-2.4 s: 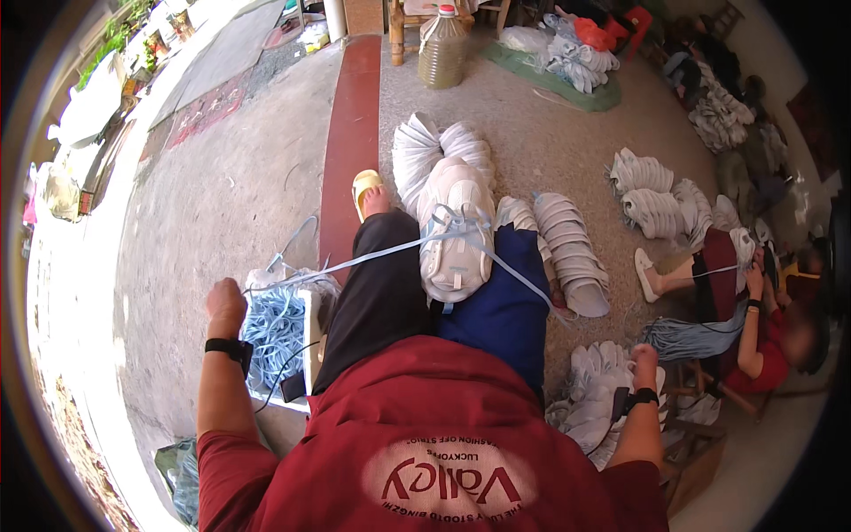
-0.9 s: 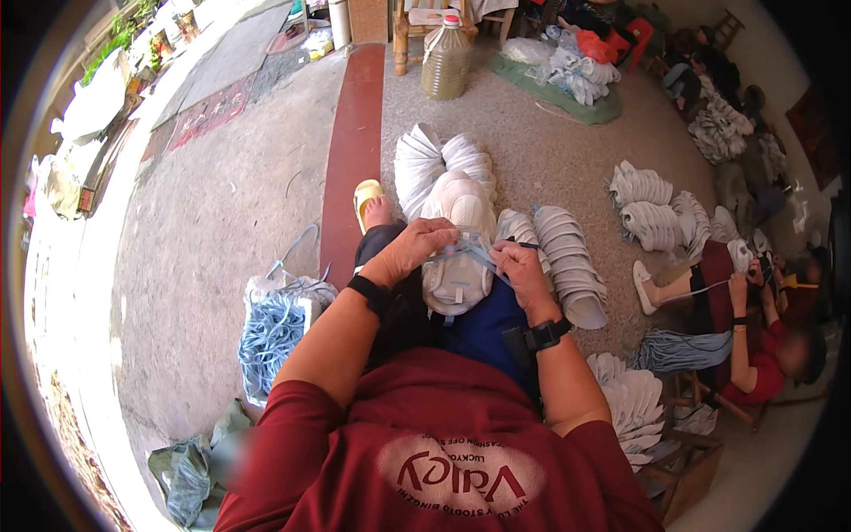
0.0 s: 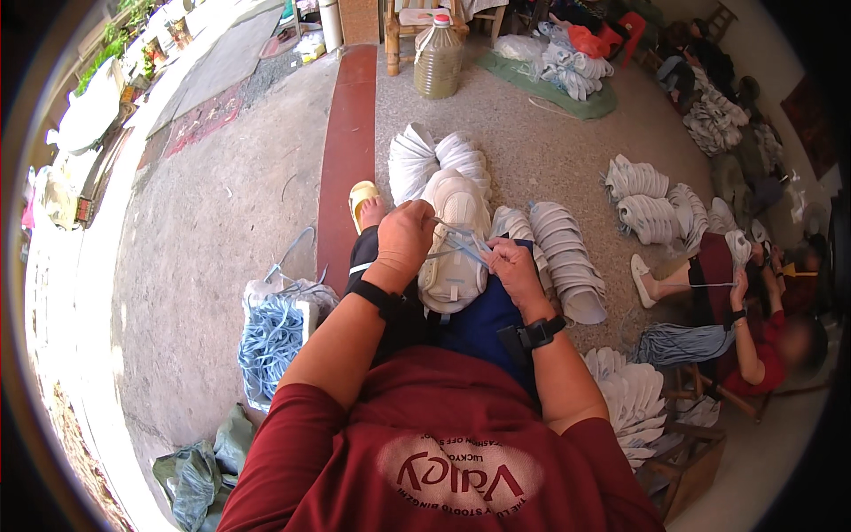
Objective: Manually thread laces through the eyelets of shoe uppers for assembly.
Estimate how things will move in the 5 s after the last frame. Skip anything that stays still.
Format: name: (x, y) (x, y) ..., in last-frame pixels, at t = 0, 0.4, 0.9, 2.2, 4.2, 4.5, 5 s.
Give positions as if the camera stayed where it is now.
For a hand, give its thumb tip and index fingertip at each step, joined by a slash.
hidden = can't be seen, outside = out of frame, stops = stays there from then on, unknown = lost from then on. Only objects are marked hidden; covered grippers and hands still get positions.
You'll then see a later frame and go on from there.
left hand: (432, 218)/(429, 216) (435, 234)/(429, 243) (447, 248)/(426, 247) (368, 304)/(362, 302) (231, 323)/(232, 324) (185, 370)/(186, 371) (318, 295)/(319, 305)
right hand: (483, 255)/(486, 264) (487, 252)/(491, 265) (517, 255)/(518, 253) (523, 276)/(529, 271) (634, 350)/(634, 352) (647, 425)/(644, 429) (553, 350)/(556, 354)

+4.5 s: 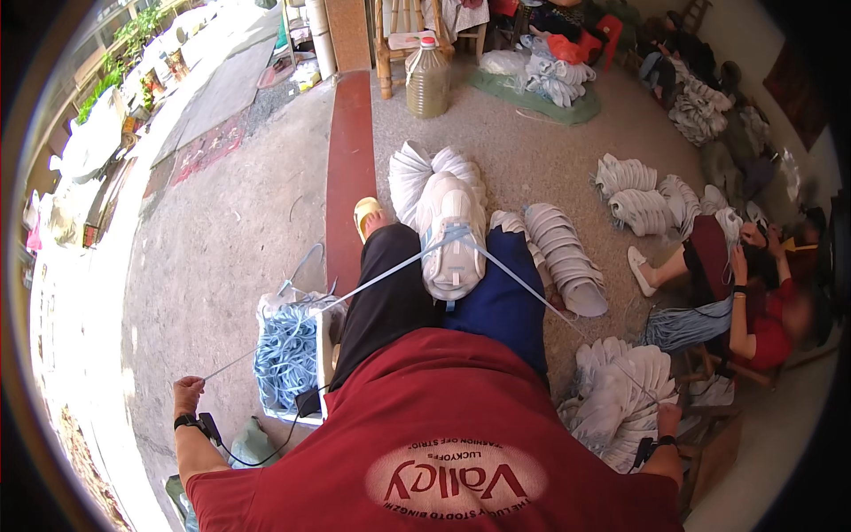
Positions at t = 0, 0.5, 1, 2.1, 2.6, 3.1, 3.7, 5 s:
left hand: (203, 381)/(203, 382) (332, 297)/(332, 307) (414, 229)/(412, 234) (420, 290)/(416, 288) (352, 225)/(344, 229) (431, 232)/(428, 233) (440, 233)/(435, 233) (433, 248)/(432, 242)
right hand: (662, 406)/(659, 411) (556, 335)/(560, 339) (481, 240)/(487, 241) (472, 255)/(478, 253) (477, 251)/(475, 245) (454, 253)/(454, 249) (456, 253)/(450, 238) (448, 247)/(449, 245)

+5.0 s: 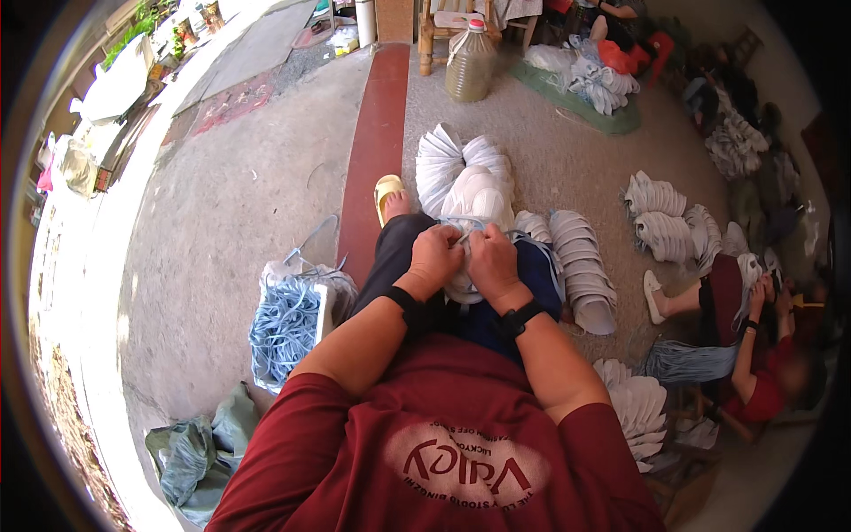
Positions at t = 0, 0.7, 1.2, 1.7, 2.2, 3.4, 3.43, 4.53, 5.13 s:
light blue shoelace: (471, 226) (490, 230) (477, 243) (481, 240) (482, 237) (484, 242) stops
white shoe upper: (467, 243) (480, 232) (469, 254) stops
left hand: (456, 244)/(455, 237) (488, 257)/(479, 255) (241, 285)/(239, 281) (454, 240)/(451, 227) (466, 237)/(465, 229) (454, 237)/(443, 235) (448, 238)/(438, 235) (233, 286)/(234, 285) (189, 278)/(189, 277)
right hand: (472, 247)/(474, 245) (539, 281)/(534, 287) (652, 374)/(652, 378) (509, 252)/(511, 244) (502, 239)/(509, 244) (527, 251)/(534, 255) (537, 253)/(544, 256) (656, 364)/(655, 375) (724, 359)/(723, 367)

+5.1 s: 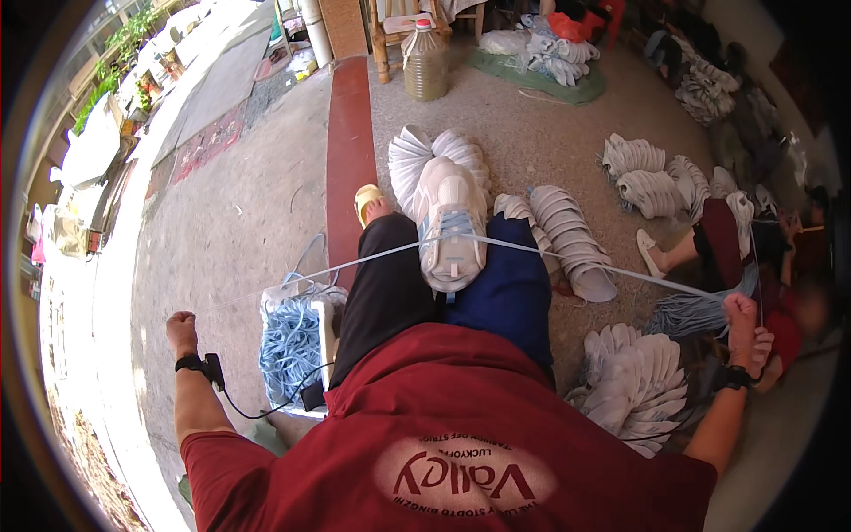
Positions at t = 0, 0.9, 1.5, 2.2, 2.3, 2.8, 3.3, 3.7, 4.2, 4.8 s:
left hand: (190, 318)/(190, 318) (313, 297)/(313, 306) (425, 230)/(420, 234) (426, 234)/(419, 236) (427, 234)/(420, 236) (431, 231)/(427, 234) (437, 231)/(436, 233) (438, 230)/(434, 234) (447, 249)/(435, 241) (425, 243)/(427, 234)
right hand: (727, 299)/(729, 307) (610, 325)/(613, 327) (485, 228)/(490, 229) (478, 236)/(482, 238) (479, 241)/(480, 239) (485, 240)/(484, 239) (465, 254)/(464, 254) (484, 204)/(483, 207) (461, 221)/(458, 224) (426, 251)/(425, 249)

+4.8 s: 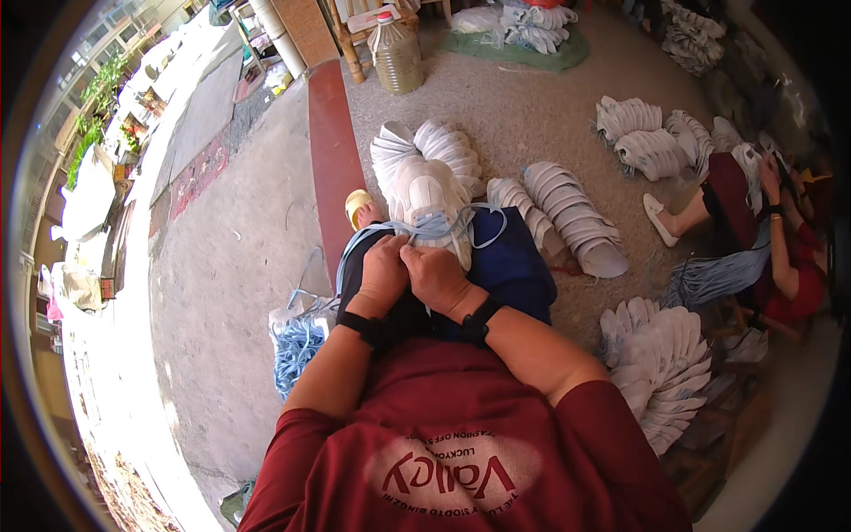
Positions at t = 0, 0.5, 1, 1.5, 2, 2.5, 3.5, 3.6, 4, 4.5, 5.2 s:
white shoe upper: (433, 229) (433, 227) (426, 227) (436, 245) (436, 246) (436, 246) (439, 243) (441, 243) stops
right hand: (407, 259)/(407, 257) (407, 263)/(405, 259) (430, 251)/(432, 224) (480, 236)/(480, 225) (488, 242)/(485, 237) (469, 241)/(463, 229) (584, 176)/(590, 193) (608, 170)/(608, 185) (621, 163)/(622, 164) (656, 104)/(664, 115) (469, 232)/(468, 227)

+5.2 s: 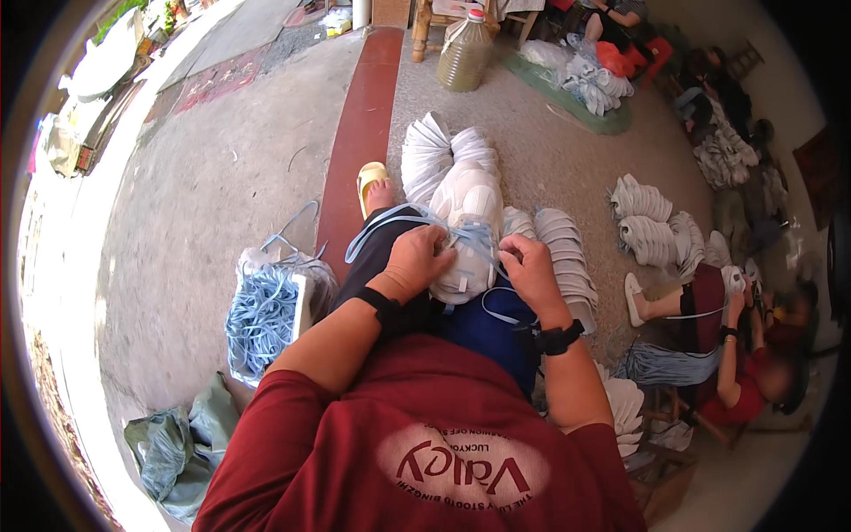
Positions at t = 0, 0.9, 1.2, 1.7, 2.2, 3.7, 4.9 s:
light blue shoelace: (472, 235) (476, 238) (476, 237) (462, 236) (442, 229) (475, 232) (483, 233)
white shoe upper: (469, 247) (470, 250) (467, 248) (464, 249) (466, 249) (472, 246) (467, 229)
left hand: (448, 249)/(442, 240) (450, 258)/(441, 246) (443, 256)/(432, 229) (441, 255)/(433, 228) (448, 252)/(447, 238) (468, 250)/(476, 241) (482, 247)/(478, 244)
right hand: (501, 254)/(502, 249) (497, 250)/(495, 246) (636, 252)/(635, 248) (655, 329)/(666, 335) (663, 403)/(662, 408) (486, 234)/(494, 242) (488, 246)/(491, 248)

